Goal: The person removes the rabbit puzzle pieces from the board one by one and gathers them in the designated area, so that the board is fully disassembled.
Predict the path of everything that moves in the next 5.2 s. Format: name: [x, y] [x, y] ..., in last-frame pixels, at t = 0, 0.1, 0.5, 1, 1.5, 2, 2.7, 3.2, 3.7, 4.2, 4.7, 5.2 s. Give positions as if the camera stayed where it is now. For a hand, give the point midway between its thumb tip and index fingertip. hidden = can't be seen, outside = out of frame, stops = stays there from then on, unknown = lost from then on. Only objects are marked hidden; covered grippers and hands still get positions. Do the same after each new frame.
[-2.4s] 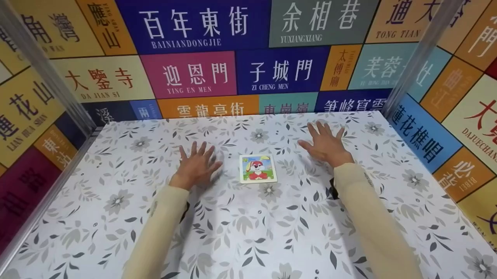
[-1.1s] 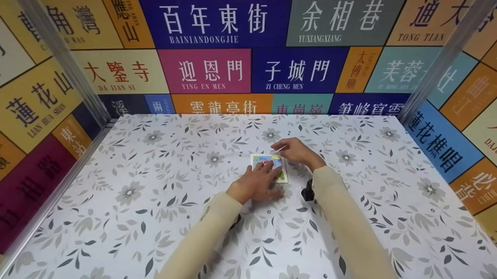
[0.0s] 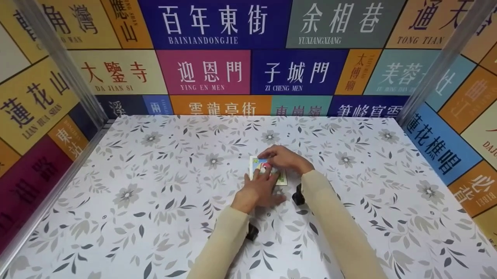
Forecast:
green and blue corner puzzle piece: [256, 162] [256, 162] [256, 162] [256, 162] [256, 162] [256, 161] [264, 155] [292, 156] [292, 159] [292, 158] hidden hidden
right hand: [269, 156] [269, 155] [269, 155] [268, 154] [267, 154] [266, 153] [272, 147] [300, 148] [301, 150] [294, 149] [283, 148] [274, 153]

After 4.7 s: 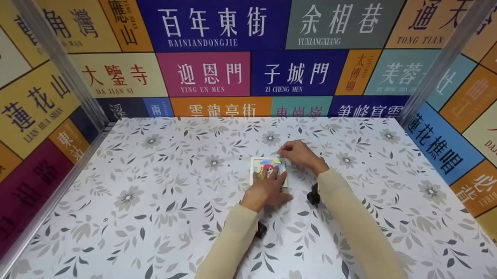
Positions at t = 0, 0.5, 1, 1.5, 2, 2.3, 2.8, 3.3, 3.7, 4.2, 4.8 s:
right hand: [284, 150] [275, 154] [270, 156] [274, 158] [271, 156] [271, 155] [270, 155] [270, 155] [272, 157] [270, 157] [275, 158]

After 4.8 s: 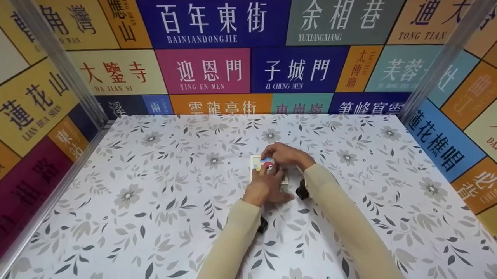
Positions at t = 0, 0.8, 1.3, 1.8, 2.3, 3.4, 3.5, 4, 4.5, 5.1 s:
blue and red edge puzzle piece: [267, 160] [265, 159] [285, 149] [301, 157] [308, 158] hidden hidden hidden hidden hidden
right hand: [275, 156] [270, 154] [294, 143] [307, 151] [313, 152] [282, 159] [282, 159] [282, 160] [283, 159] [286, 149]

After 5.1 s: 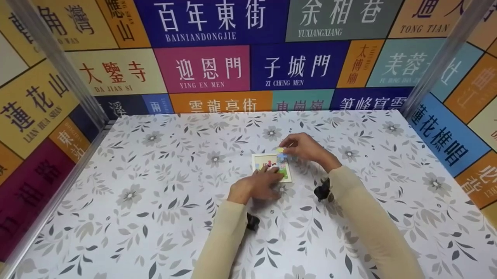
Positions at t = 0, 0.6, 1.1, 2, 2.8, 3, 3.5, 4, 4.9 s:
yellow and blue corner puzzle piece: [281, 153] [316, 148] [327, 154] stops
right hand: [287, 146] [322, 139] [333, 146] [331, 149] [312, 136] [296, 139] [275, 148] [270, 155] [270, 158]

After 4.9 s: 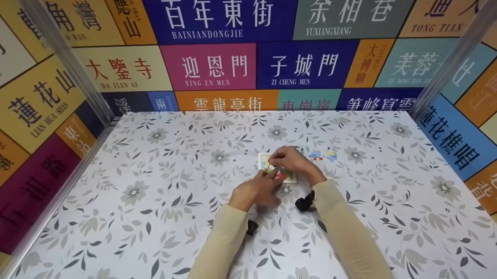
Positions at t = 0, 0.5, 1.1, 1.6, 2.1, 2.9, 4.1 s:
pale blue and yellow edge puzzle piece: [266, 165] [266, 164] [298, 160] [304, 167] [304, 167] [304, 168] hidden
right hand: [275, 158] [275, 159] [306, 155] [313, 160] [311, 160] [311, 161] [286, 155]

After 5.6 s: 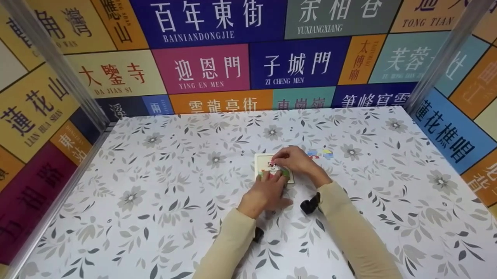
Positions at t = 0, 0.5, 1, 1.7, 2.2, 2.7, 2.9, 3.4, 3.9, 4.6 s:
rabbit face puzzle piece: [273, 166] [284, 159] [317, 161] [317, 165] [316, 164] hidden hidden hidden hidden hidden
right hand: [279, 157] [288, 149] [321, 149] [320, 154] [313, 150] [289, 156] [288, 159] [290, 162] [290, 161] [295, 155]

